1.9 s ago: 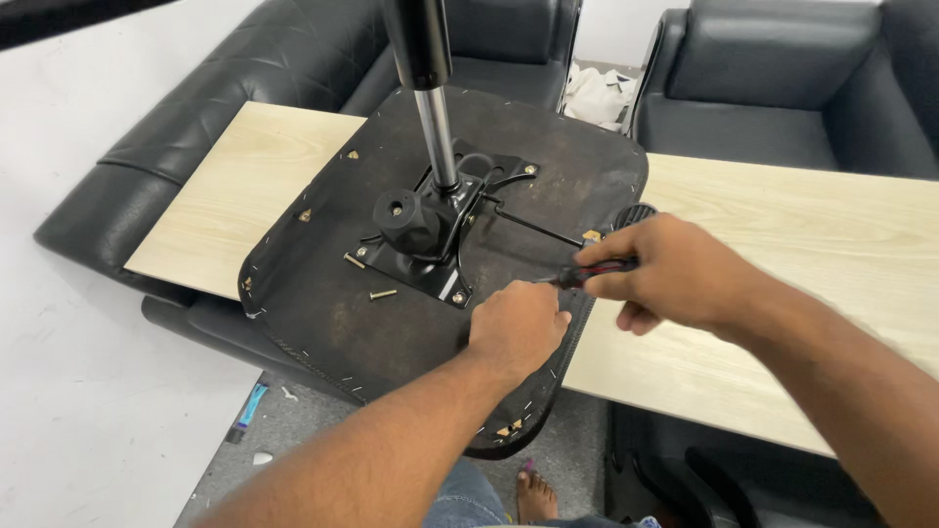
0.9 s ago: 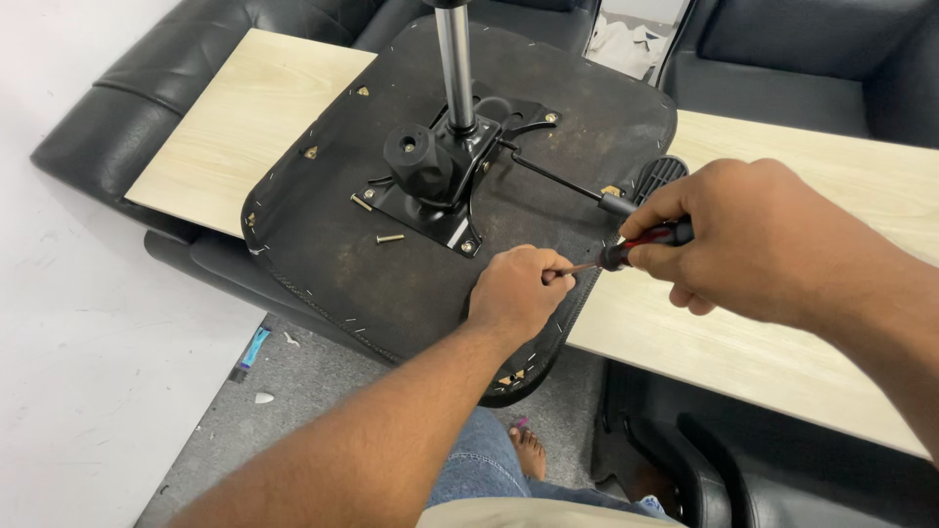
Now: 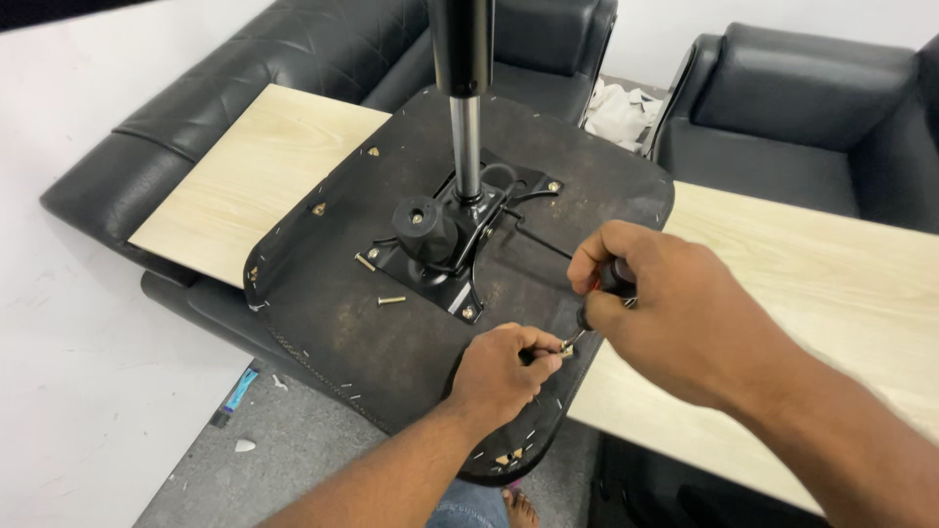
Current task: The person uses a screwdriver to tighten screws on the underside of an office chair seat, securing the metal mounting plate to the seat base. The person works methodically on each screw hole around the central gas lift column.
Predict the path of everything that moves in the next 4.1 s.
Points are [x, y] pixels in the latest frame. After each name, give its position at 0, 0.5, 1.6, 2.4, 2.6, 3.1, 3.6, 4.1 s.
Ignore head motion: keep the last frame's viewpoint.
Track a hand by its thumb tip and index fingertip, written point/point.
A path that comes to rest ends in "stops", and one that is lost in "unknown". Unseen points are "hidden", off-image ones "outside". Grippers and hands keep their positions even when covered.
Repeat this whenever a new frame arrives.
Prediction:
red and black screwdriver: [600, 298] [586, 282] [600, 299] [595, 276] [579, 267] [609, 287] [595, 285] [601, 302]
left hand: [561, 361]/[560, 352] [578, 352]/[570, 321] [578, 354]/[567, 352] [589, 342]/[565, 349] [592, 341]/[560, 356] [590, 342]/[555, 356] [599, 359]/[565, 351] [597, 352]/[558, 344]
right hand: [582, 306]/[590, 293] [592, 278]/[560, 256] [583, 250]/[603, 272] [576, 253]/[551, 243] [549, 255]/[550, 221] [614, 277]/[583, 253] [644, 290]/[597, 302] [585, 273]/[589, 264]

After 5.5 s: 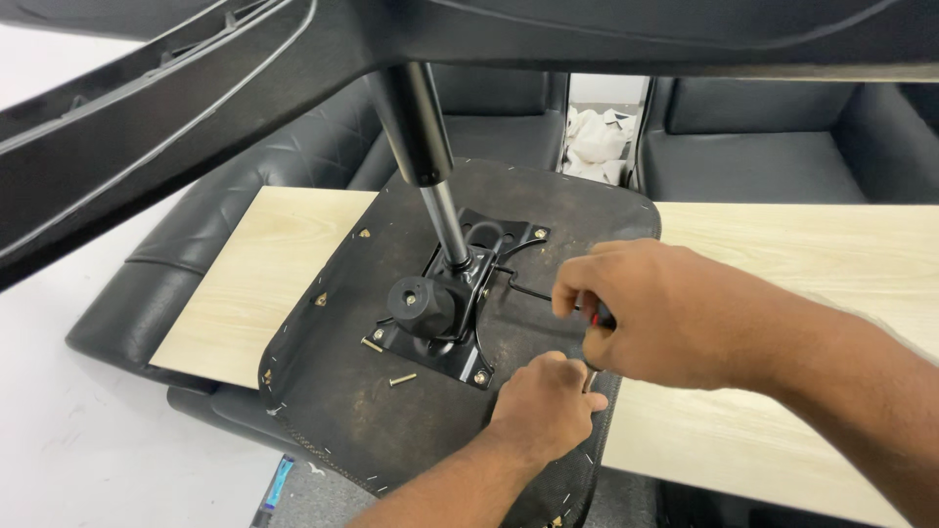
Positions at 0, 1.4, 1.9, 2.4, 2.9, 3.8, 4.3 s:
red and black screwdriver: [597, 331] [560, 341] [564, 332] [572, 351] [601, 353] [591, 373] hidden
left hand: [602, 399]/[577, 396] [605, 393]/[599, 361] [595, 402]/[584, 386] [584, 390]/[569, 395] [592, 393]/[578, 384] [598, 382]/[578, 382] [587, 382]/[572, 386]
right hand: [600, 337]/[581, 315] [538, 349]/[551, 328] [579, 373]/[556, 344] [569, 378]/[555, 356] [563, 357]/[580, 343] [627, 362]/[589, 373] [604, 380]/[604, 376]

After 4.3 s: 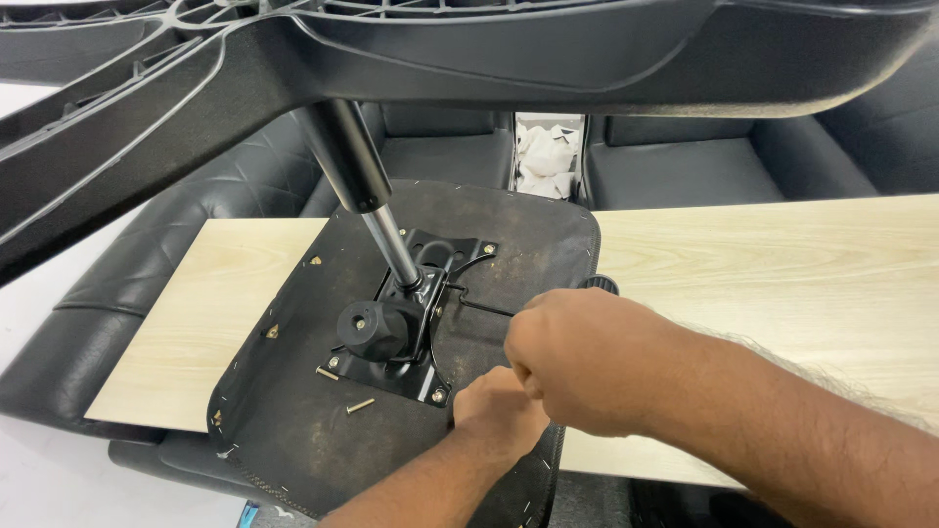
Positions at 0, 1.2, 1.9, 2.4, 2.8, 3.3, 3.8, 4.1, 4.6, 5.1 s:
red and black screwdriver: hidden hidden [536, 383] [529, 391] [526, 372] [525, 375] [547, 369] [525, 393] [559, 372] [607, 404]
left hand: [548, 389]/[534, 395] [547, 394]/[539, 387] [544, 383]/[530, 412] [533, 389]/[541, 392] [532, 386]/[527, 412] [535, 379]/[526, 407] [547, 380]/[522, 391] [552, 385]/[533, 383] [543, 393]/[517, 397] [534, 412]/[541, 400]
right hand: [553, 388]/[554, 384] [539, 393]/[528, 371] [539, 378]/[542, 357] [534, 379]/[511, 360] [559, 369]/[526, 358] [533, 383]/[532, 372] [557, 358]/[554, 350] [540, 413]/[509, 402] [566, 387]/[549, 394] [602, 423]/[610, 428]

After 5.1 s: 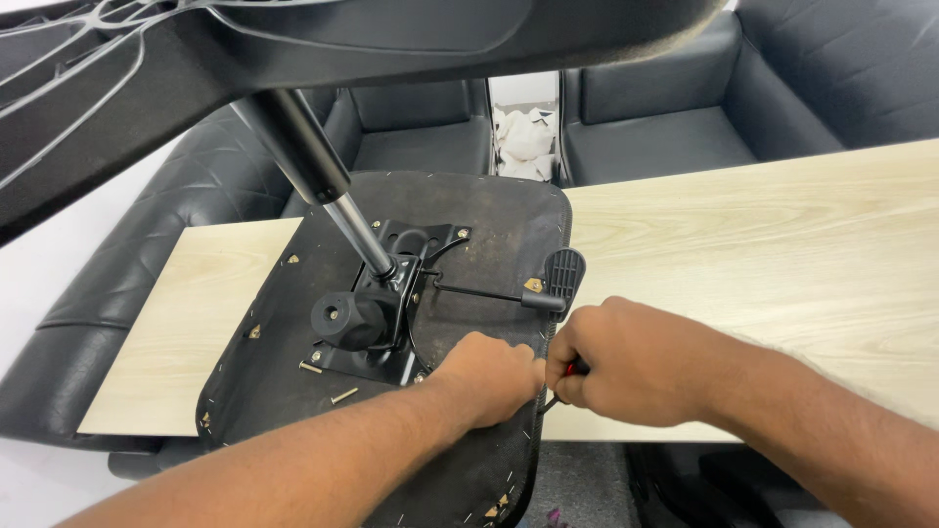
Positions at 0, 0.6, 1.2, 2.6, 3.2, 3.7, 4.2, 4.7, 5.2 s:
red and black screwdriver: [572, 373] [541, 411] hidden [558, 444] [566, 390] [567, 287] [525, 249] [519, 241] [524, 238]
brass-colored screw: hidden hidden hidden [311, 373] [290, 387] [290, 387] [290, 387] hidden hidden
left hand: [515, 390]/[521, 378] [537, 392]/[525, 382] [519, 381]/[512, 378] [325, 380]/[334, 381] [340, 430]/[301, 427] [463, 372]/[458, 364] [509, 285]/[515, 283] [520, 280]/[527, 276] [508, 276]/[529, 268]
right hand: [568, 391]/[577, 395] [554, 427]/[546, 427] [528, 464]/[545, 460] [572, 475]/[547, 465] [569, 417]/[556, 395] [573, 306]/[590, 285] [532, 241]/[533, 232] [531, 235]/[532, 232] [551, 231]/[533, 234]

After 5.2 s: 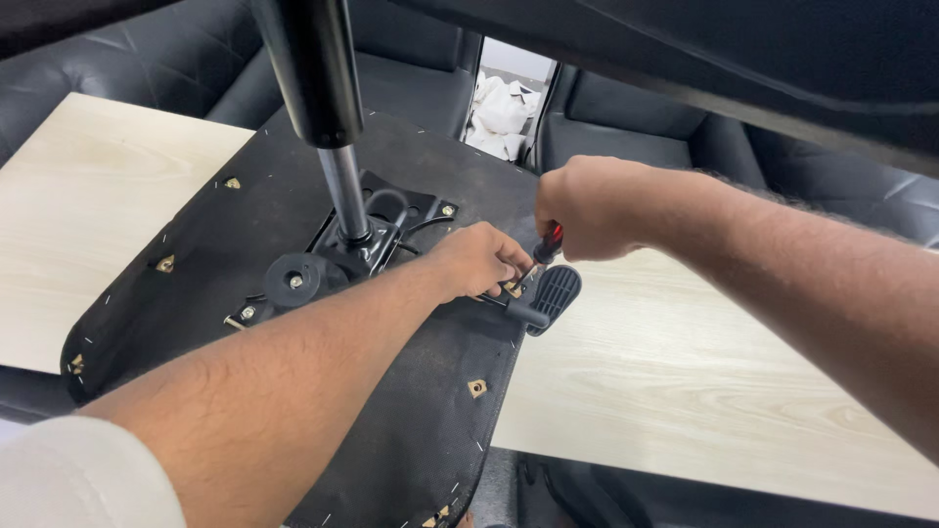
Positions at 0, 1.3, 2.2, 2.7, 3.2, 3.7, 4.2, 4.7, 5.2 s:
red and black screwdriver: [550, 242] [552, 230] [557, 223] [552, 232] stops
left hand: [510, 271]/[531, 268] [526, 271]/[535, 278] [531, 277]/[529, 274] [525, 273]/[533, 268] [523, 277]/[528, 279] [527, 274]/[528, 278] stops
right hand: [584, 244]/[558, 239] [572, 230]/[519, 211] [556, 221]/[576, 210] [546, 224]/[556, 197] [535, 213]/[567, 213] [532, 223]/[549, 214] [557, 233]/[552, 228] [543, 234]/[547, 221] [570, 235]/[543, 232]

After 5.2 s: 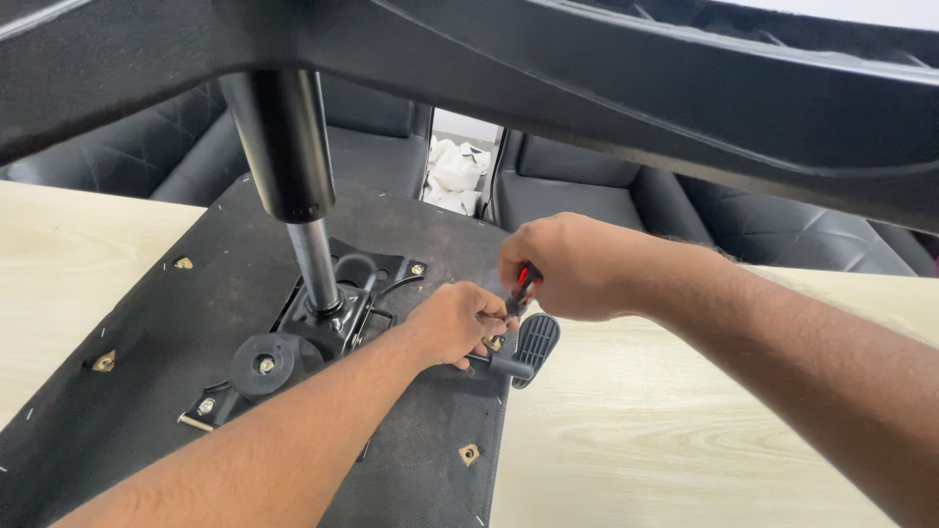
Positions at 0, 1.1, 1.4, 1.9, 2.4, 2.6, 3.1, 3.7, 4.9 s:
red and black screwdriver: [522, 289] [519, 276] [523, 271] [507, 266] [534, 255] [533, 256] [533, 259] [521, 263] [516, 262]
black five-legged chair base: [558, 59] [581, 74] [649, 78] [295, 53] [115, 134] stops
left hand: [509, 325]/[512, 332] [506, 320]/[508, 324] [511, 317]/[515, 321] [506, 322]/[502, 324] [512, 318]/[502, 318] [515, 324]/[494, 323] [510, 321]/[499, 324] [519, 318]/[509, 317] [518, 306]/[507, 311]
right hand: [547, 289]/[519, 287] [714, 115]/[570, 230] [726, 99]/[578, 207] [715, 64]/[582, 156] [537, 217]/[543, 212] [558, 234]/[531, 229] [536, 229]/[524, 228] [519, 234]/[498, 228] [515, 224]/[495, 208]

